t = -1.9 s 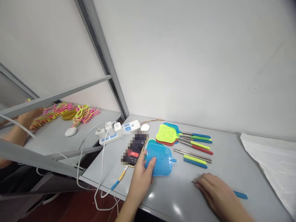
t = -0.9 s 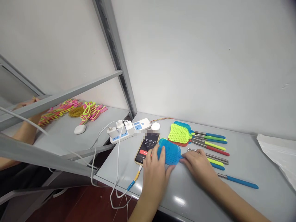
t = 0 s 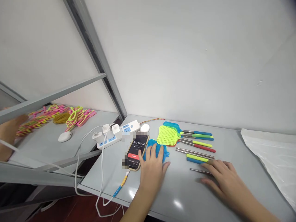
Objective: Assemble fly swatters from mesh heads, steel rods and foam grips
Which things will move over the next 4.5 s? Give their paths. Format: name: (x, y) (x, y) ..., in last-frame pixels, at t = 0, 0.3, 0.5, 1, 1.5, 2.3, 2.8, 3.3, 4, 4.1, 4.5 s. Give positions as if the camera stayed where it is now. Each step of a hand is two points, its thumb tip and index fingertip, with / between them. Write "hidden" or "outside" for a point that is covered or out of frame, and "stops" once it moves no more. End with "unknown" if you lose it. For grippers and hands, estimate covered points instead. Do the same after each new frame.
steel rod: (202, 171) (203, 172) (208, 172) hidden hidden (206, 154) (198, 150) (197, 147) (202, 149) stops
blue foam grip: (231, 176) (233, 174) (234, 173) (224, 177) (225, 193) (261, 170) (205, 173) (202, 168) (207, 163) stops
left hand: (167, 161)/(164, 148) (194, 165)/(194, 154) (207, 170)/(205, 164) (197, 172)/(202, 177) (216, 196)/(209, 205) (191, 158)/(188, 164) (194, 146)/(194, 147) (192, 147)/(195, 148) (206, 166)/(203, 149) stops
right hand: (203, 178)/(201, 167) (214, 177)/(209, 173) (218, 175)/(211, 173) (216, 177)/(216, 177) (226, 194)/(228, 198) (257, 166)/(251, 164) (201, 173)/(201, 172) (202, 170)/(201, 165) (205, 163)/(207, 160) (209, 164)/(213, 156) (207, 165)/(213, 152)

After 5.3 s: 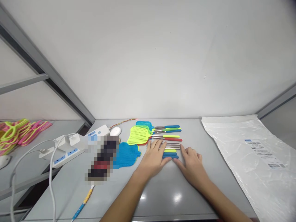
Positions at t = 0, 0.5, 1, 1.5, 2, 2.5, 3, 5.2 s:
neon yellow mesh swatter head: (139, 136) (139, 136) (139, 136) (139, 136) (139, 136) (139, 136) (139, 136) (173, 141)
steel rod: (158, 136) (158, 136) (158, 136) (158, 136) (158, 136) (158, 136) (158, 137) (196, 157)
right hand: (176, 159)/(179, 145) (176, 158)/(179, 147) (176, 161)/(180, 148) (175, 161)/(179, 148) (175, 161)/(179, 147) (174, 160)/(177, 146) (176, 146)/(175, 138) (199, 161)/(198, 158)

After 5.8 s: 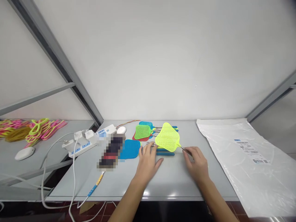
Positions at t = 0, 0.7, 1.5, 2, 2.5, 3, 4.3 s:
neon yellow mesh swatter head: (168, 138) (150, 164) (126, 149) (130, 156) (128, 151) stops
steel rod: (187, 151) (169, 164) (186, 146) (147, 151) (145, 147) (141, 149) (150, 153)
neon yellow foam grip: hidden (196, 167) (220, 156) hidden hidden hidden (176, 157)
left hand: (161, 157)/(159, 147) (148, 159)/(150, 156) (118, 147)/(119, 147) (125, 151)/(127, 147) (127, 164)/(118, 152) (139, 163)/(136, 149) (146, 157)/(145, 149)
right hand: (186, 153)/(185, 150) (169, 166)/(169, 165) (188, 150)/(190, 150) (141, 154)/(145, 157) (139, 149)/(145, 155) (138, 150)/(143, 154) (154, 152)/(154, 153)

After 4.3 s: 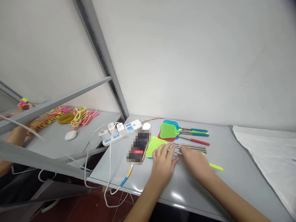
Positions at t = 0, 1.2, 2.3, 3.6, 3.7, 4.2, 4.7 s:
steel rod: (180, 154) hidden hidden (181, 152) (179, 148) (185, 152) (184, 154)
neon yellow foam grip: (214, 166) (213, 174) (218, 167) (210, 165) (199, 168) (194, 161) (195, 160)
left hand: (177, 158)/(176, 149) (204, 173)/(201, 177) (217, 171)/(207, 171) (175, 157)/(175, 161) (173, 155)/(174, 156) (176, 157)/(179, 152) (175, 158)/(176, 153)
right hand: (184, 154)/(183, 155) (211, 175)/(219, 180) (222, 167)/(225, 170) (212, 166)/(210, 165) (201, 169)/(200, 169) (198, 164)/(196, 162) (199, 162)/(197, 161)

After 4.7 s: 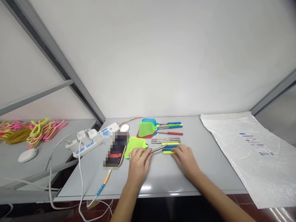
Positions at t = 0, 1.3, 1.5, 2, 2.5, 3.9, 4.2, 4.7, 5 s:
steel rod: (159, 149) (169, 135) (169, 136) (169, 136) hidden (165, 139) stops
green mesh swatter head: (147, 129) (147, 129) (147, 129) (147, 129) (147, 129) (147, 129) (147, 129) (147, 130) (153, 125)
steel rod: (163, 126) (163, 126) (163, 126) (163, 126) (163, 126) (163, 126) (163, 126) (163, 127) (171, 126)
green foam grip: (174, 125) (174, 125) (174, 125) (174, 125) (174, 125) (174, 125) (174, 125) (184, 135) (192, 144)
left hand: (151, 155)/(152, 150) (161, 136)/(167, 136) (163, 136)/(167, 136) (177, 153)/(173, 135) unknown
right hand: (173, 153)/(172, 152) (184, 135)/(181, 138) (184, 137)/(180, 137) (186, 144)/(179, 137) (186, 146)/(179, 137) (179, 148)/(180, 139) (177, 136)/(175, 132) (165, 126)/(165, 127) (174, 128)/(174, 128)

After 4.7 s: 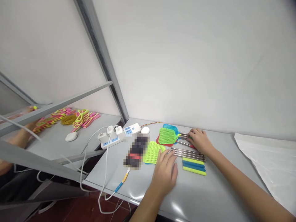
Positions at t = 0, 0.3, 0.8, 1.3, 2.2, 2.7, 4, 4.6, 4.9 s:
green mesh swatter head: (168, 136) (176, 133) (186, 184) (173, 184) (155, 153) (156, 153) (153, 153) (156, 152) (156, 152)
steel rod: (185, 136) (196, 138) (206, 158) (222, 189) (171, 154) (170, 155) (174, 162) (189, 172) (195, 176)
green foam grip: (212, 153) (223, 167) (254, 206) (285, 206) hidden hidden (209, 184) (206, 176) (209, 178)
left hand: (174, 166)/(179, 158) (166, 161)/(166, 152) (183, 180)/(187, 187) (163, 179)/(164, 191) (148, 150)/(147, 142) (166, 165)/(162, 150) (167, 164)/(166, 153) (179, 167)/(178, 171) (192, 177)/(190, 177)
right hand: (188, 136)/(188, 137) (202, 141)/(200, 141) (205, 190)/(208, 194) (235, 195)/(230, 194) (165, 153)/(167, 160) (165, 154)/(169, 161) (174, 162)/(172, 158) (206, 179)/(212, 185) (210, 183)/(217, 188)

